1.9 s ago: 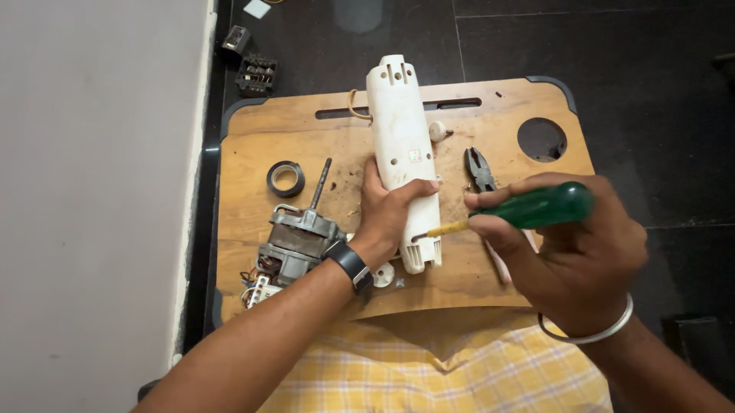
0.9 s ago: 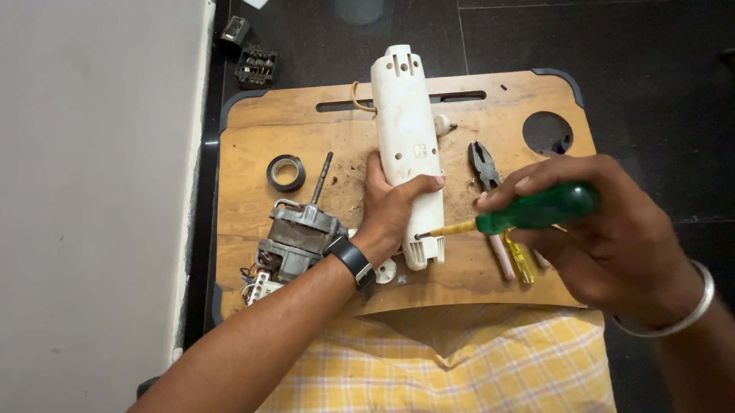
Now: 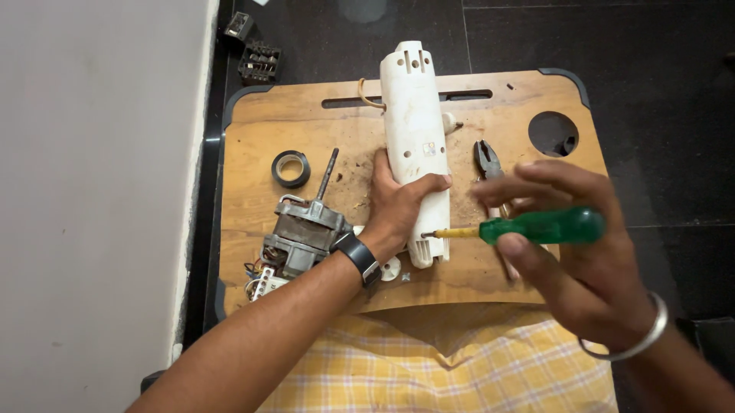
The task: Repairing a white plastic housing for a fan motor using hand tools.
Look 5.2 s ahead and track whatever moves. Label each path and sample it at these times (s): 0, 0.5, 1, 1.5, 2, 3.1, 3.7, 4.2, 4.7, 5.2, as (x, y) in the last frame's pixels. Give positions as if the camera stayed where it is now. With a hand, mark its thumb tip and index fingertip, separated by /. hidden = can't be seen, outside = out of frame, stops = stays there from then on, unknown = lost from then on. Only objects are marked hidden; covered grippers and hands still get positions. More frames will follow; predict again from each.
green-handled screwdriver: (511, 228) (512, 242) (508, 236) (508, 244) (541, 239) (519, 243) (523, 237) (524, 232) (526, 222) (525, 220)
right hand: (509, 233)/(538, 168) (499, 267)/(513, 221) (495, 254)/(518, 214) (481, 267)/(540, 218) (531, 229)/(573, 202) (535, 268)/(535, 256) (568, 257)/(542, 233) (537, 258)/(562, 215) (554, 235)/(579, 204) (533, 237)/(577, 211)

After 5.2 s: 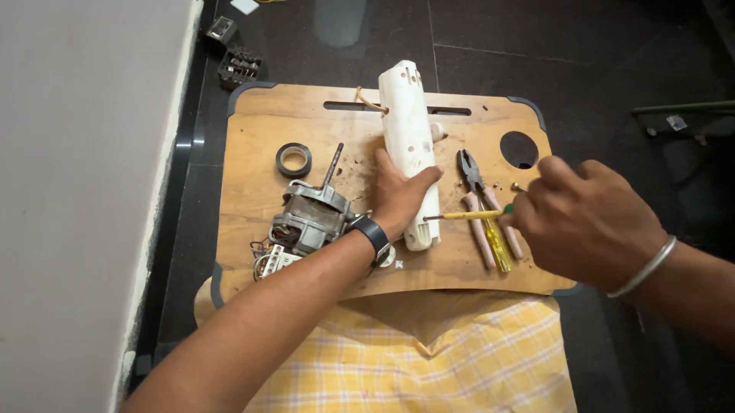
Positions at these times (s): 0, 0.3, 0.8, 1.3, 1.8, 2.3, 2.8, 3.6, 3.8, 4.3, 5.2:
white plastic housing: (410, 153) (412, 152) (412, 153) (413, 154) (411, 154) (410, 152) (411, 151) (412, 148) (416, 145) (416, 150) (432, 139)
green-handled screwdriver: (505, 211) (511, 213) (510, 216) (505, 215) (499, 209) (492, 209) (496, 208) (488, 220) (527, 187) (519, 257) (515, 290)
left hand: (440, 169)/(403, 157) (440, 169)/(403, 156) (441, 171)/(403, 158) (442, 171)/(405, 157) (440, 172)/(404, 156) (439, 169)/(402, 155) (440, 168)/(402, 152) (441, 170)/(402, 151) (442, 167)/(405, 147) (439, 169)/(415, 148) (457, 169)/(424, 147)
right hand: (512, 225)/(546, 205) (527, 233)/(520, 189) (536, 234)/(520, 197) (533, 226)/(514, 183) (507, 222)/(514, 186) (526, 216)/(537, 192) (525, 206)/(536, 191) (494, 227)/(512, 230) (525, 215)/(551, 211) (541, 284)/(548, 264) (527, 309)/(536, 306)

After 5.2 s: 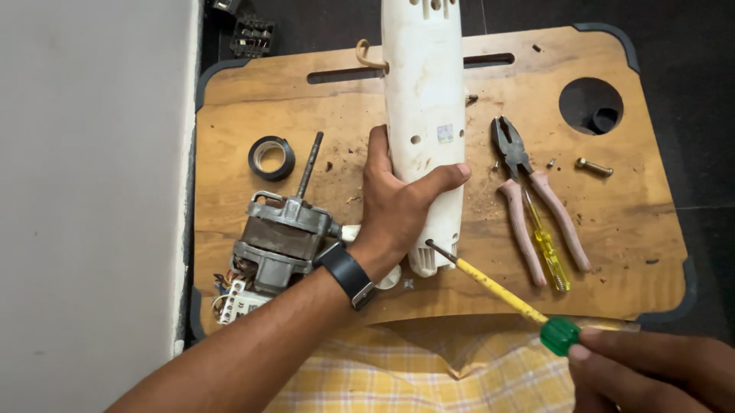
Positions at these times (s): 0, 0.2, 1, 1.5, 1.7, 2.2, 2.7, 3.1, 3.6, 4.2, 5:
white plastic housing: (426, 126) (432, 129) (421, 131) (415, 131) (415, 128) (400, 136) (401, 139) (397, 139) (398, 145) (396, 145) (397, 151)
green-handled screwdriver: (551, 329) (541, 325) (535, 279) (515, 273) (524, 271) (501, 210) (503, 210) (502, 209) (508, 218) (513, 208) (511, 212)
left hand: (461, 168)/(420, 136) (465, 174)/(423, 139) (455, 175)/(410, 140) (454, 169)/(409, 140) (455, 166)/(406, 139) (437, 159)/(391, 138) (439, 156)/(391, 140) (435, 158)/(385, 144) (436, 162)/(386, 145) (435, 160)/(389, 149) (436, 163)/(391, 154)
right hand: (568, 357)/(581, 357) (557, 348)/(563, 351) (594, 344)/(550, 295) (559, 315)/(538, 256) (540, 296)/(551, 285) (545, 190)/(541, 176) (508, 211)/(554, 198) (543, 206)/(516, 184) (525, 222)/(536, 208) (549, 215)/(534, 185) (489, 194)/(548, 229)

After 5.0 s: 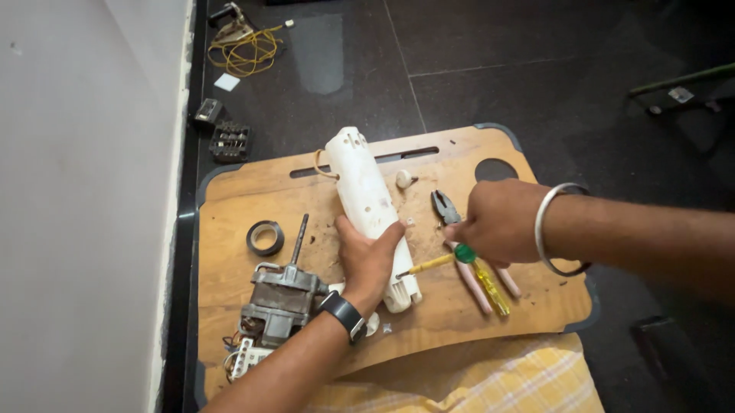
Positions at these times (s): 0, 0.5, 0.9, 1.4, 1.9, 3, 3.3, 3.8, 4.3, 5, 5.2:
green-handled screwdriver: (462, 254) (465, 260) (471, 257) (472, 251) (473, 258) (473, 255) (468, 255) (472, 256) (469, 250) (530, 235) (538, 270)
left hand: (402, 222)/(366, 218) (405, 222)/(367, 219) (407, 223)/(367, 218) (405, 221)/(364, 214) (406, 221)/(369, 215) (407, 217)/(368, 214) (404, 218)/(365, 213) (406, 220)/(366, 215) (406, 218)/(368, 211) (413, 221)/(376, 211) (408, 222)/(382, 210)
right hand: (444, 241)/(490, 264) (488, 273)/(481, 257) (468, 271)/(486, 237) (484, 236)/(510, 248) (508, 269)/(488, 237) (482, 252)/(500, 253) (481, 235)/(504, 248) (476, 240)/(511, 264) (472, 232)/(507, 256) (532, 248)/(572, 252) (554, 287)/(548, 255)

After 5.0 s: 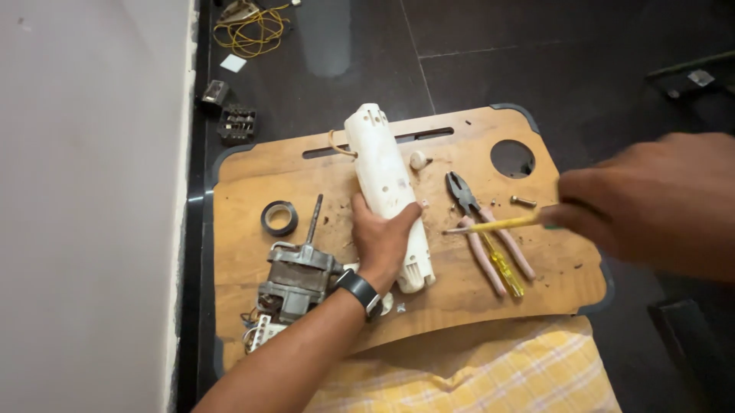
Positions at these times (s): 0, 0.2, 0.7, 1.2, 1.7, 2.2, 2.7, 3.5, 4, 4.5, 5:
green-handled screwdriver: (537, 219) (548, 252) (569, 256) (548, 272) (514, 279) (512, 254) (511, 246) (515, 254) (513, 258) (515, 254) (522, 257)
left hand: (420, 206)/(382, 198) (414, 207)/(388, 196) (419, 205)/(400, 191) (421, 208)/(397, 189) (421, 207)/(389, 195) (419, 203)/(378, 193) stops
right hand: (540, 231)/(581, 236) (562, 271)/(557, 240) (591, 280)/(589, 252) (578, 302)/(566, 268) (510, 331)/(506, 296) (519, 246)/(540, 254) (561, 254)/(537, 236) (528, 263)/(532, 257) (559, 292)/(547, 250) (535, 272)/(535, 241) (540, 260)/(544, 255)

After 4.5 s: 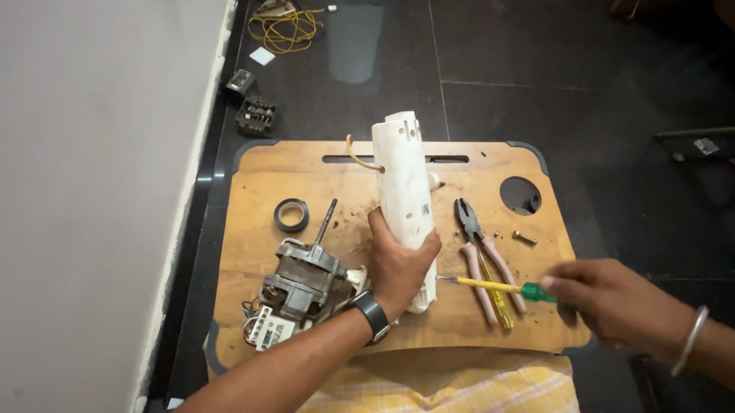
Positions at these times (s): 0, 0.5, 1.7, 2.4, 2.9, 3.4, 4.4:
white plastic housing: (407, 209) (406, 206) (405, 222) (416, 233) (440, 228) (439, 219) (438, 218)
green-handled screwdriver: (525, 290) (531, 294) (523, 253) (517, 257) stops
left hand: (438, 231)/(397, 212) (437, 229)/(395, 208) (428, 207)/(392, 207) (439, 228)/(404, 202) (458, 242)/(424, 202) (461, 246)/(427, 199) (444, 221)/(422, 198)
right hand: (540, 310)/(542, 278) (545, 299)/(549, 293) (517, 257)/(528, 243) (496, 232)/(496, 229) (490, 167)/(486, 159) (498, 168)/(495, 162) (501, 163)/(498, 155)

